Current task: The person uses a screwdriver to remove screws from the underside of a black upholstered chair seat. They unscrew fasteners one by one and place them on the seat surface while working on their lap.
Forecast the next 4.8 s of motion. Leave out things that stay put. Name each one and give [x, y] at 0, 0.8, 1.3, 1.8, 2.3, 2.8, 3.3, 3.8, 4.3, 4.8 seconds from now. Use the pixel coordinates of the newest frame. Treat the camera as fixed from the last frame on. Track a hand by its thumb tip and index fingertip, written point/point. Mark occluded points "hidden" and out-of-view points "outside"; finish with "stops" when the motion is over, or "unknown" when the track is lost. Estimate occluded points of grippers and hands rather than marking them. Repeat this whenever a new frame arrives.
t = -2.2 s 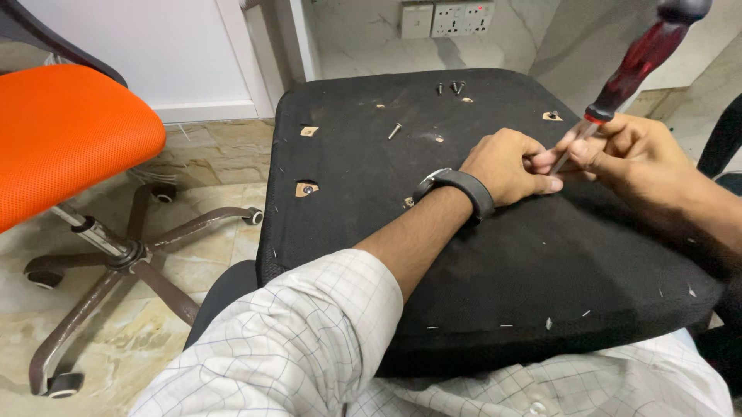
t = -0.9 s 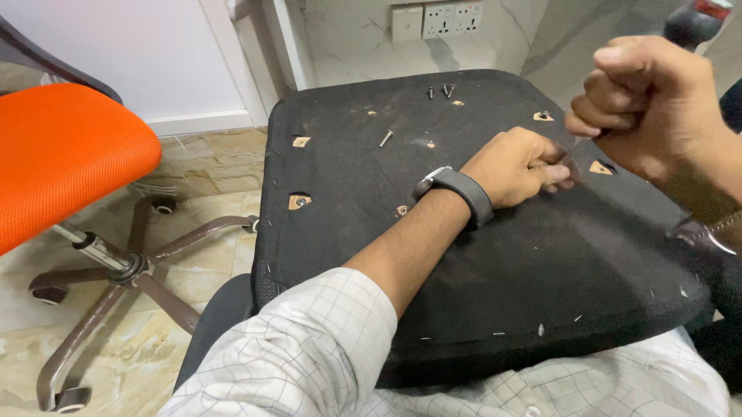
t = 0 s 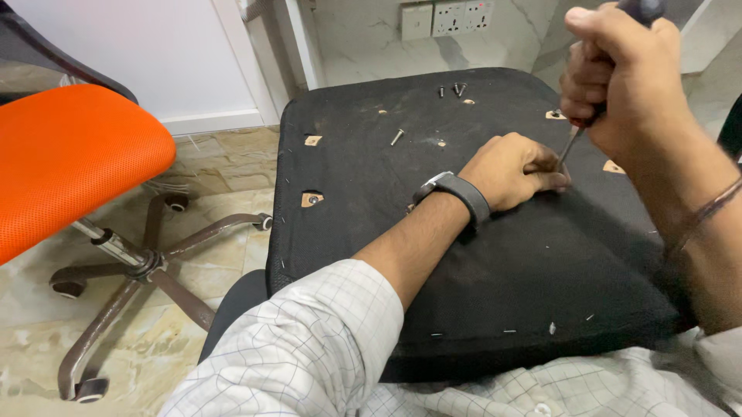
red and black screwdriver: [601, 95] [606, 91] [623, 97] [632, 100] [621, 105] [605, 101] [604, 103] [616, 102] [604, 105] [593, 93]
left hand: [559, 182]/[556, 177] [556, 192]/[544, 182] [559, 199]/[546, 183] [558, 198]/[544, 184] [562, 200]/[540, 186] [561, 202]/[536, 189] [564, 202]/[540, 186] [564, 198]/[545, 190] [561, 200]/[542, 183] [552, 192]/[548, 183]
right hand: [587, 29]/[616, 69] [583, 72]/[636, 97] [598, 82]/[641, 106] [612, 47]/[659, 89] [590, 71]/[633, 109] [574, 57]/[618, 96] [609, 43]/[610, 82] [624, 46]/[647, 107] [619, 43]/[626, 81] [546, 95]/[571, 101]

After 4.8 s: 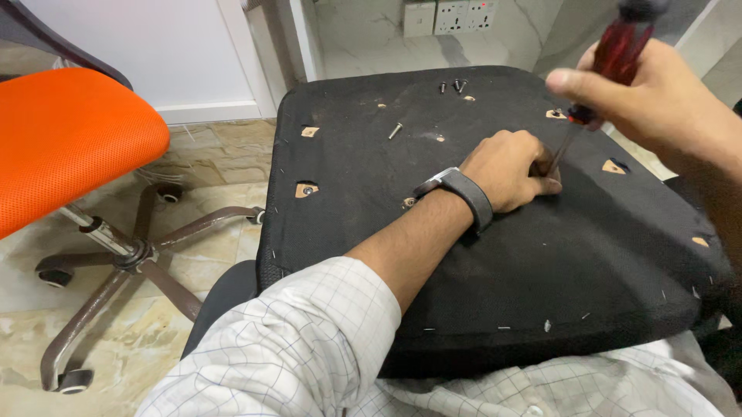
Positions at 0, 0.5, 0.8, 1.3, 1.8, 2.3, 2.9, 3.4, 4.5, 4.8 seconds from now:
red and black screwdriver: [601, 87] [597, 82] [633, 86] [622, 94] [611, 94] [610, 95] [602, 101] [576, 92] [603, 103] [609, 107]
left hand: [553, 189]/[549, 179] [559, 191]/[546, 183] [557, 193]/[538, 183] [555, 193]/[537, 185] [554, 196]/[529, 190] [553, 198]/[529, 187] [552, 199]/[540, 164] [535, 188]/[518, 178] [546, 195]/[530, 190] [552, 193]/[532, 190]
right hand: [553, 88]/[577, 96] [587, 121]/[583, 98] [602, 112]/[579, 114] [566, 155]/[569, 159] [573, 157]/[564, 158] [579, 150]/[565, 153] [568, 162]/[556, 158] [549, 156]/[541, 151] [569, 136]/[575, 134] [573, 147]/[562, 155]

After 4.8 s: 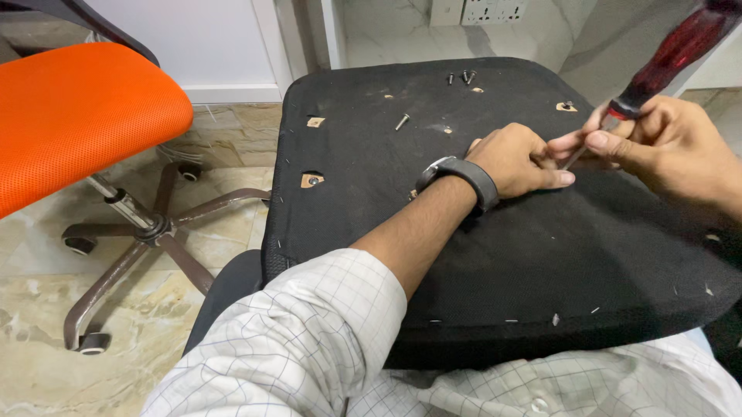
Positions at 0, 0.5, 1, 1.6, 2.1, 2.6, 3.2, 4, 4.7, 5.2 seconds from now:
red and black screwdriver: [638, 93] [649, 80] [651, 74] [648, 80] [651, 80] [692, 86] [691, 86] [690, 84] [685, 87] [739, 76]
left hand: [569, 183]/[548, 179] [571, 178]/[553, 177] [583, 163]/[578, 168] [577, 173]/[567, 163] [564, 178]/[548, 163] [571, 175]/[549, 165] [564, 182]/[548, 165] [565, 177]/[550, 175] [456, 141]/[433, 134] [518, 154]/[495, 159]
right hand: [596, 135]/[582, 143] [696, 25]/[655, 34] [689, 12]/[694, 40] [659, 2]/[678, 40] [601, 91]/[594, 113] [666, 68]/[642, 100] [676, 70]/[646, 103] [667, 67]/[639, 106] [661, 70]/[657, 105] [722, 53]/[704, 92]

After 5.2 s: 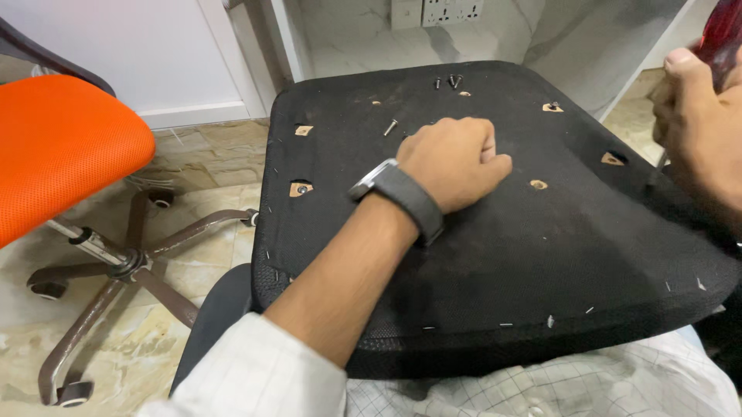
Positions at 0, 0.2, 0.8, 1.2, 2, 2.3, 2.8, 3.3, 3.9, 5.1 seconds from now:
red and black screwdriver: [699, 81] [692, 92] [671, 153] [716, 165] [590, 271] [604, 223] [666, 92] [659, 131] [735, 177] [722, 162]
black upholstered chair seat: [475, 208] [475, 208] [490, 194] [500, 204] [437, 194] [428, 189] [433, 189] [439, 196] [470, 208] [460, 203]
dark metal screw: [554, 105] [554, 105] [554, 105] [554, 105] [554, 105] [554, 105] [554, 105] [554, 105] [554, 105] [604, 253]
left hand: [497, 163]/[476, 169] [404, 190]/[382, 182] [306, 168]/[275, 172] [319, 169]/[290, 163] [305, 105]/[283, 101] [354, 117]/[317, 92] [625, 292]/[581, 212] [555, 338]/[570, 253] [631, 276]/[598, 223] [637, 268]/[604, 244]
right hand: [681, 60]/[669, 97] [650, 109]/[668, 103] [632, 164]/[648, 162] [669, 177]/[687, 184] [562, 288]/[560, 277] [561, 244]/[571, 238] [640, 104]/[665, 107] [627, 144]/[638, 155] [698, 195]/[699, 180] [712, 134]/[701, 183]

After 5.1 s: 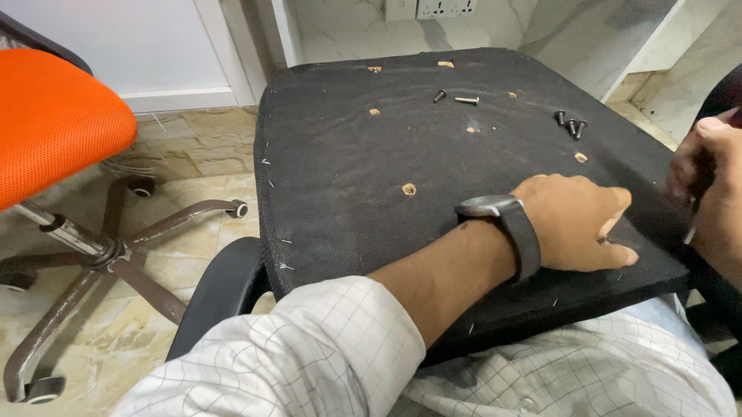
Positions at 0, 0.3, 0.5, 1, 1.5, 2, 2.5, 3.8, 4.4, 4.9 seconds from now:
red and black screwdriver: [710, 156] [709, 124] [669, 129] [594, 165] [603, 159] [609, 153] [616, 146] [647, 134] [645, 136] [616, 148]
dark metal screw: [604, 239] [597, 238] [594, 236] [586, 231] [588, 235] [591, 238] [593, 239] hidden [597, 236] [591, 233]
left hand: [624, 259]/[592, 235] [609, 256]/[597, 242] [615, 253]/[598, 234] [597, 253]/[597, 237] [611, 245]/[590, 234] [598, 252]/[584, 235] [614, 260]/[591, 224] [632, 260]/[585, 245] [613, 249]/[594, 231] [612, 255]/[596, 235]
right hand: [702, 128]/[688, 177] [686, 129]/[678, 184] [638, 142]/[644, 168] [582, 182]/[572, 175] [581, 178]/[579, 170] [586, 175]/[585, 166] [591, 165]/[595, 168] [621, 142]/[631, 161] [617, 143]/[628, 161] [590, 168]/[596, 174]

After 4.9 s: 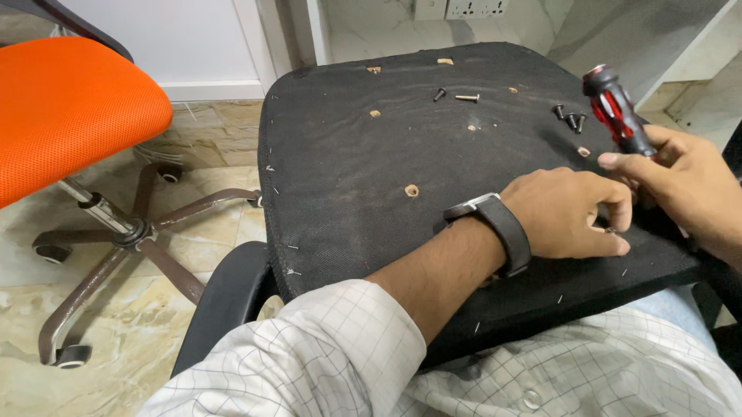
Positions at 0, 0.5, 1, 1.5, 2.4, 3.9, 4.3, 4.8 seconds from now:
red and black screwdriver: [635, 141] [608, 167] [597, 169] [596, 169] [615, 161] [620, 154] stops
left hand: [629, 252]/[612, 232] [629, 245]/[612, 219] [607, 252]/[602, 232] [622, 256]/[581, 228] [617, 249]/[618, 225] [626, 251]/[601, 230] [663, 259]/[595, 238] [623, 237]/[593, 230]
right hand: [607, 162]/[614, 168] [598, 193]/[605, 179] [595, 200]/[604, 184] [605, 200]/[601, 182] [603, 183]/[593, 171] stops

